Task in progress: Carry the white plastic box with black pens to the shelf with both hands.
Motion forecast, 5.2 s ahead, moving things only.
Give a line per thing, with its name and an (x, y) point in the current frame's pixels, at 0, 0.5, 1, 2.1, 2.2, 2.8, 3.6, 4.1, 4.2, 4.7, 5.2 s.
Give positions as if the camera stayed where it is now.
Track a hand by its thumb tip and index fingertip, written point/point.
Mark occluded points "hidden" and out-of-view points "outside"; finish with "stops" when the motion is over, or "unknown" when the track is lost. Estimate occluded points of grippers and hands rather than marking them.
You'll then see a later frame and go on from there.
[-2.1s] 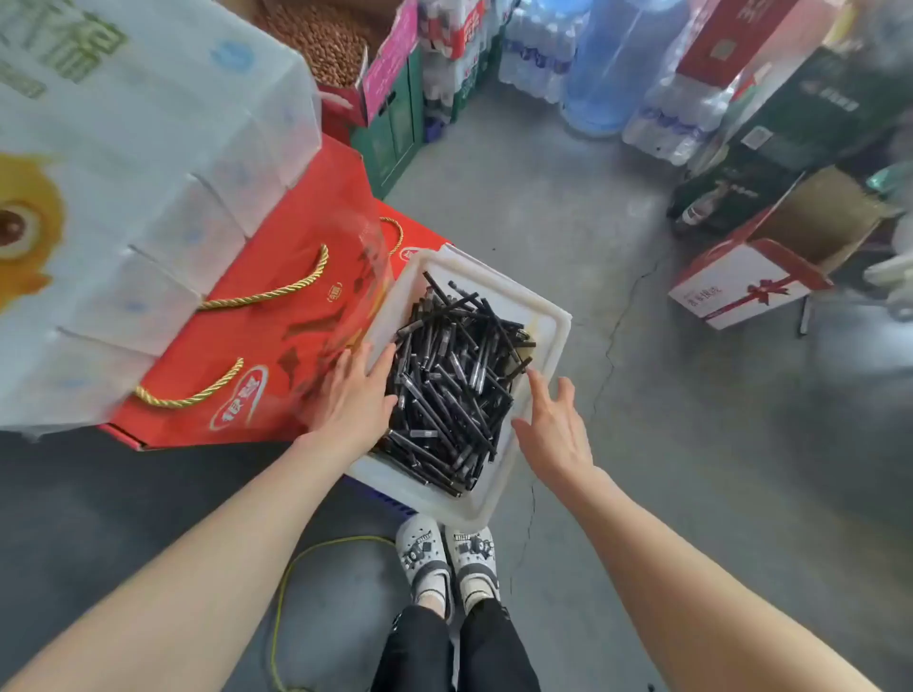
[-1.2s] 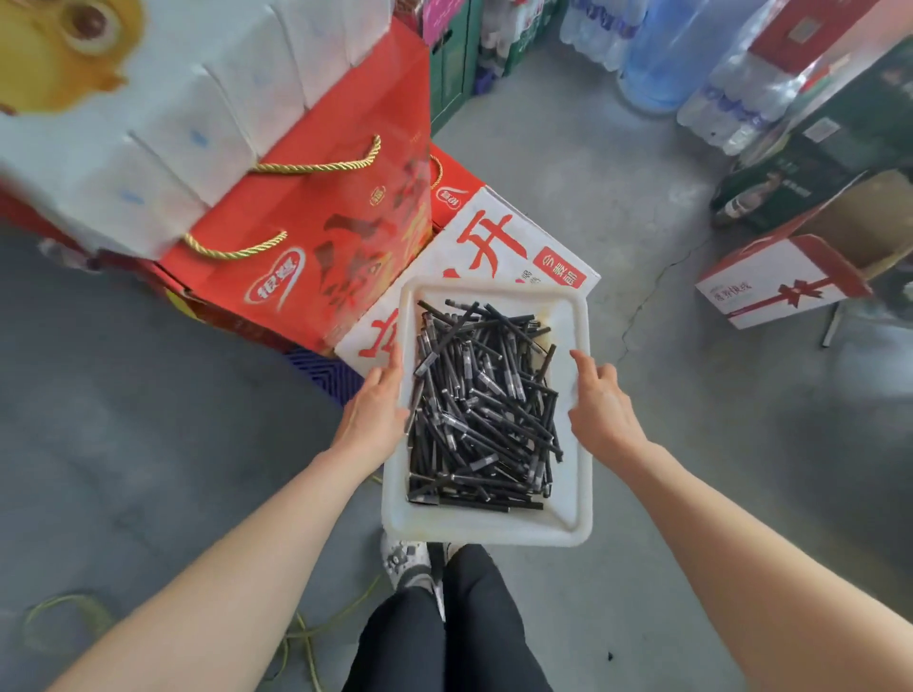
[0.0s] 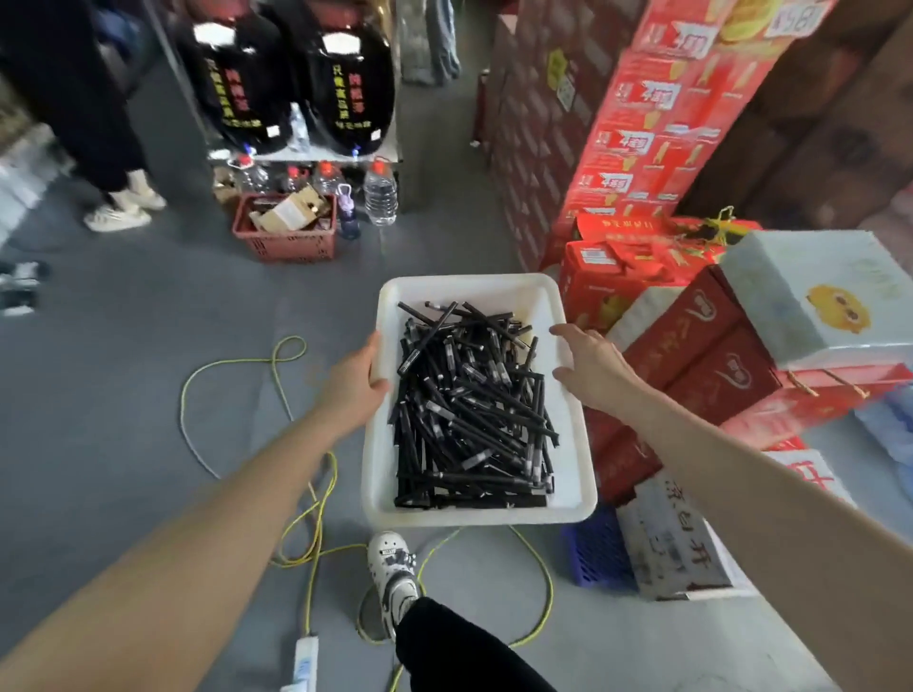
white plastic box of black pens: (478, 402) (142, 273) outside (7, 24) (9, 9) outside outside outside outside outside outside
left hand: (383, 382)/(372, 332) (3, 269)/outside outside outside outside outside outside outside outside outside outside
right hand: (559, 370)/(552, 327) (218, 223)/(200, 195) (66, 137)/(53, 116) outside outside outside outside outside outside outside outside

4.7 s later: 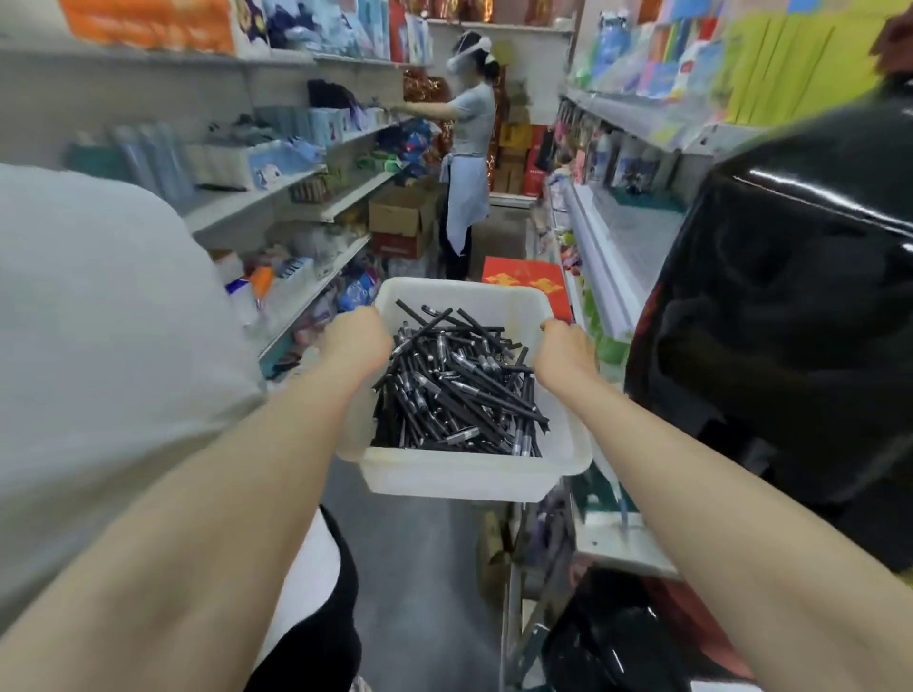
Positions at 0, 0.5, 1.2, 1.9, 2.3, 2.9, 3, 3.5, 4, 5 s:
white plastic box of black pens: (462, 390) (443, 353) (475, 296) (521, 293) (527, 306) (531, 330) (530, 332) (548, 335) (550, 337) (541, 324)
left hand: (368, 334)/(371, 326) (375, 314)/(372, 310) (423, 257)/(425, 249) (471, 240)/(478, 241) (485, 233)/(483, 237) (527, 230)/(534, 237) (531, 231)/(540, 236) stops
right hand: (560, 353)/(550, 332) (517, 301)/(511, 296) (525, 263)/(521, 251) (551, 256)/(551, 243) (555, 252)/(554, 242) (556, 245)/(561, 239) (557, 245)/(562, 239) (551, 247)/(567, 238) (521, 261)/(545, 254) (531, 258)/(538, 261)

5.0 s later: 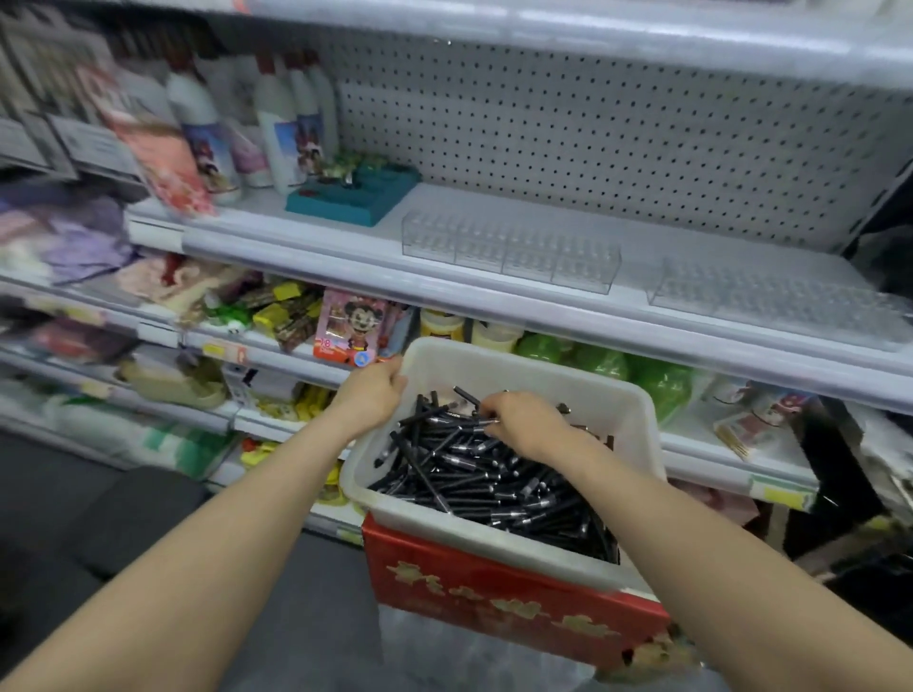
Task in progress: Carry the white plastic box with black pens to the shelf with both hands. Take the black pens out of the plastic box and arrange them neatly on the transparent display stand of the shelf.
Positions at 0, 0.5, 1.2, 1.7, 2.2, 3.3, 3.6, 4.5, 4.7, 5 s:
black pen: (464, 422) (460, 389) (461, 192) (429, 167) (420, 194) stops
black pen: hidden hidden hidden hidden hidden (457, 421) (456, 378) (463, 164) (444, 173) (431, 192)
left hand: (401, 373)/(400, 359) (402, 374)/(405, 362) (416, 235)/(396, 198) (424, 244)/(418, 224) (423, 245)/(415, 228) (419, 380)/(427, 342) (418, 370)/(427, 328) (422, 241)/(414, 207) (423, 241)/(415, 215) (422, 242)/(413, 219)
right hand: (485, 427)/(483, 416) (475, 379)/(477, 375) (471, 170)/(475, 167) (437, 153)/(441, 152) (421, 182)/(428, 176) (486, 427)/(486, 420) (483, 352)/(487, 358) (477, 155)/(487, 137) (451, 163)/(460, 139) (430, 185)/(435, 180)

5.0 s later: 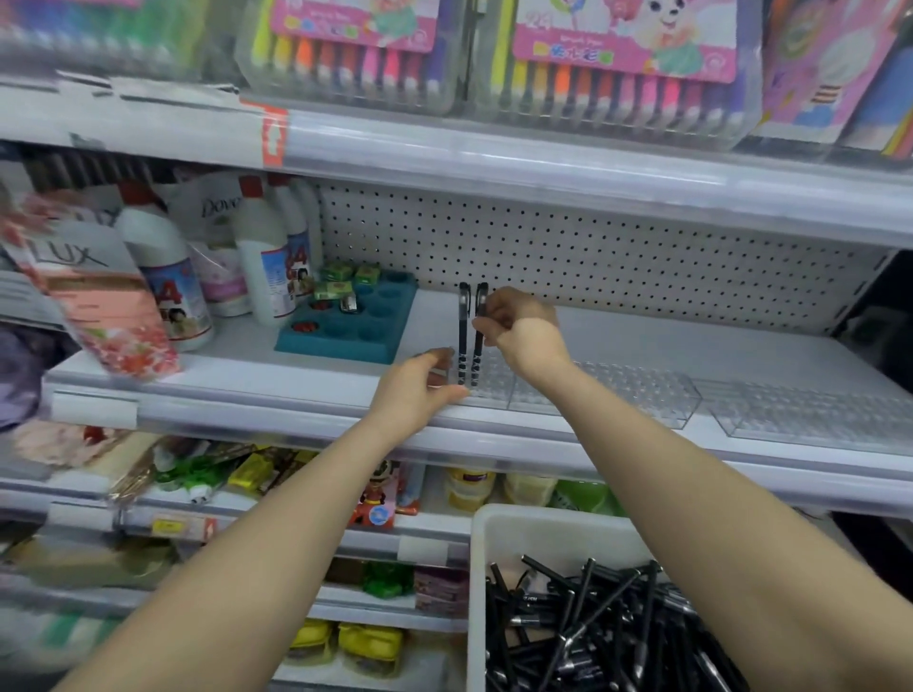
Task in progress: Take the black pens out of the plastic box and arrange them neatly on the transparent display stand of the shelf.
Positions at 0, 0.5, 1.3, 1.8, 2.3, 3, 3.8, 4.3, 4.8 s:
black pen: hidden hidden hidden (529, 603) (556, 500) (507, 312) (492, 334) stops
black pen: hidden hidden hidden hidden (508, 548) (508, 548) (508, 548) (518, 548) (582, 432)
left hand: (468, 387)/(444, 354) (465, 387)/(435, 353) (467, 389)/(446, 374) (466, 388)/(441, 368) (466, 388)/(440, 359) (468, 387)/(440, 361) (454, 402)/(454, 379) (504, 514)/(503, 506) (531, 427)/(534, 418)
right hand: (474, 323)/(479, 316) (517, 329)/(515, 319) (547, 613)/(548, 623) (538, 608)/(533, 593) (559, 481)/(554, 473) (514, 296)/(513, 300) (562, 398)/(565, 399) (554, 537)/(550, 531) (609, 445)/(616, 439)

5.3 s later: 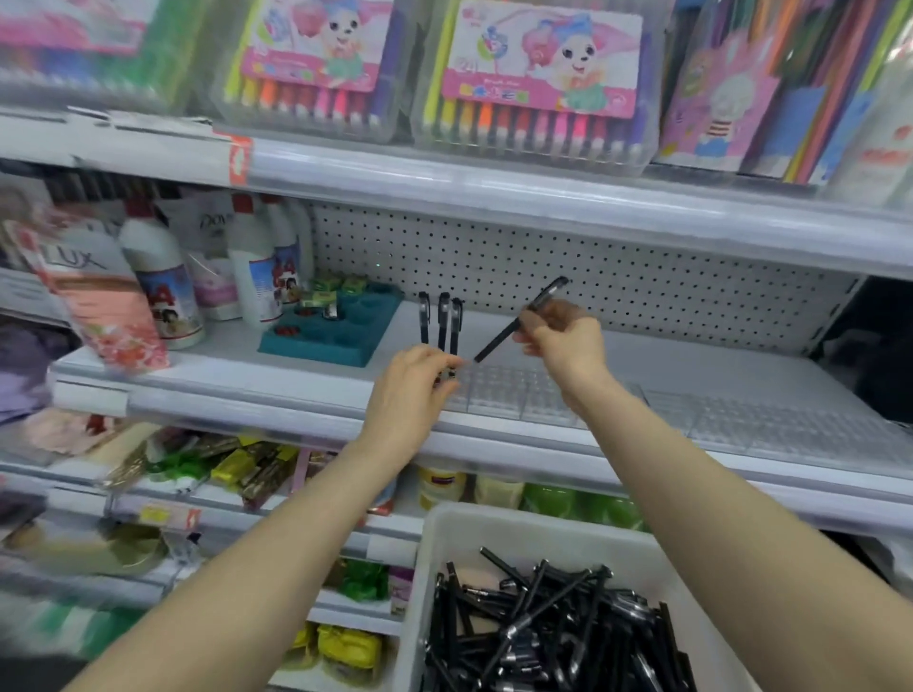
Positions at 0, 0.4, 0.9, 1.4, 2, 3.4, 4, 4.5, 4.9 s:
black pen: (519, 320) (485, 312) (472, 344) stops
black pen: hidden hidden hidden hidden (545, 582) (492, 317) (484, 343) stops
left hand: (456, 380)/(458, 359) (435, 391)/(442, 365) (428, 399)/(442, 367) (515, 491)/(517, 484) (517, 594)/(523, 587) (448, 404)/(463, 372) (449, 403)/(465, 372) (444, 410)/(465, 370) (514, 473)/(522, 462)
right hand: (528, 315)/(525, 314) (491, 302)/(489, 308) (471, 345)/(475, 344) (528, 442)/(523, 446) (579, 546)/(568, 545) (485, 329)/(488, 338) (480, 355)/(488, 368) (481, 353)/(485, 351) (556, 431)/(546, 427)

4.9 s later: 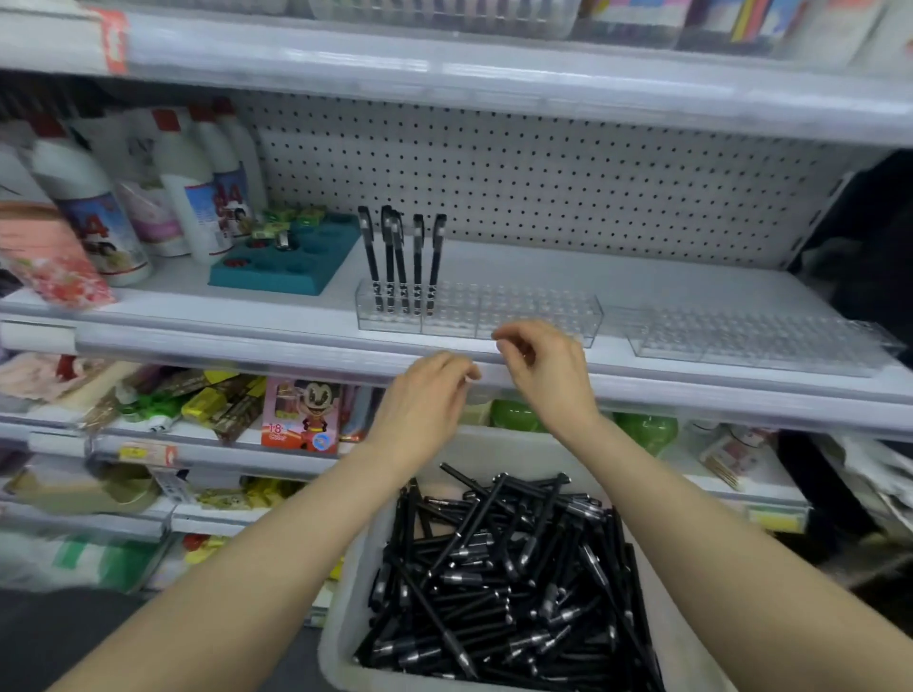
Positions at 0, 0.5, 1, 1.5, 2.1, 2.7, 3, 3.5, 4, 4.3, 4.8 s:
black pen: hidden (483, 460) (455, 361) (495, 259) (446, 264) stops
black pen: hidden hidden hidden hidden hidden hidden hidden (518, 491) (503, 422) (517, 341) (505, 228)
left hand: (464, 386)/(472, 376) (490, 471)/(475, 482) (440, 353)/(422, 346) (439, 297)/(437, 286) (407, 314)/(413, 293) (392, 335)/(411, 290) (482, 410)/(495, 404) (504, 488)/(500, 483) (476, 389)/(483, 392) (451, 349)/(461, 352) (431, 324)/(431, 281)
right hand: (505, 343)/(495, 339) (532, 455)/(520, 453) (503, 381)/(501, 386) (515, 243)/(519, 244) (445, 244)/(454, 251) (503, 293)/(495, 295) (527, 403)/(524, 410) (548, 480)/(543, 485) (514, 449)/(517, 455) (529, 346)/(533, 342) (513, 224)/(513, 219)

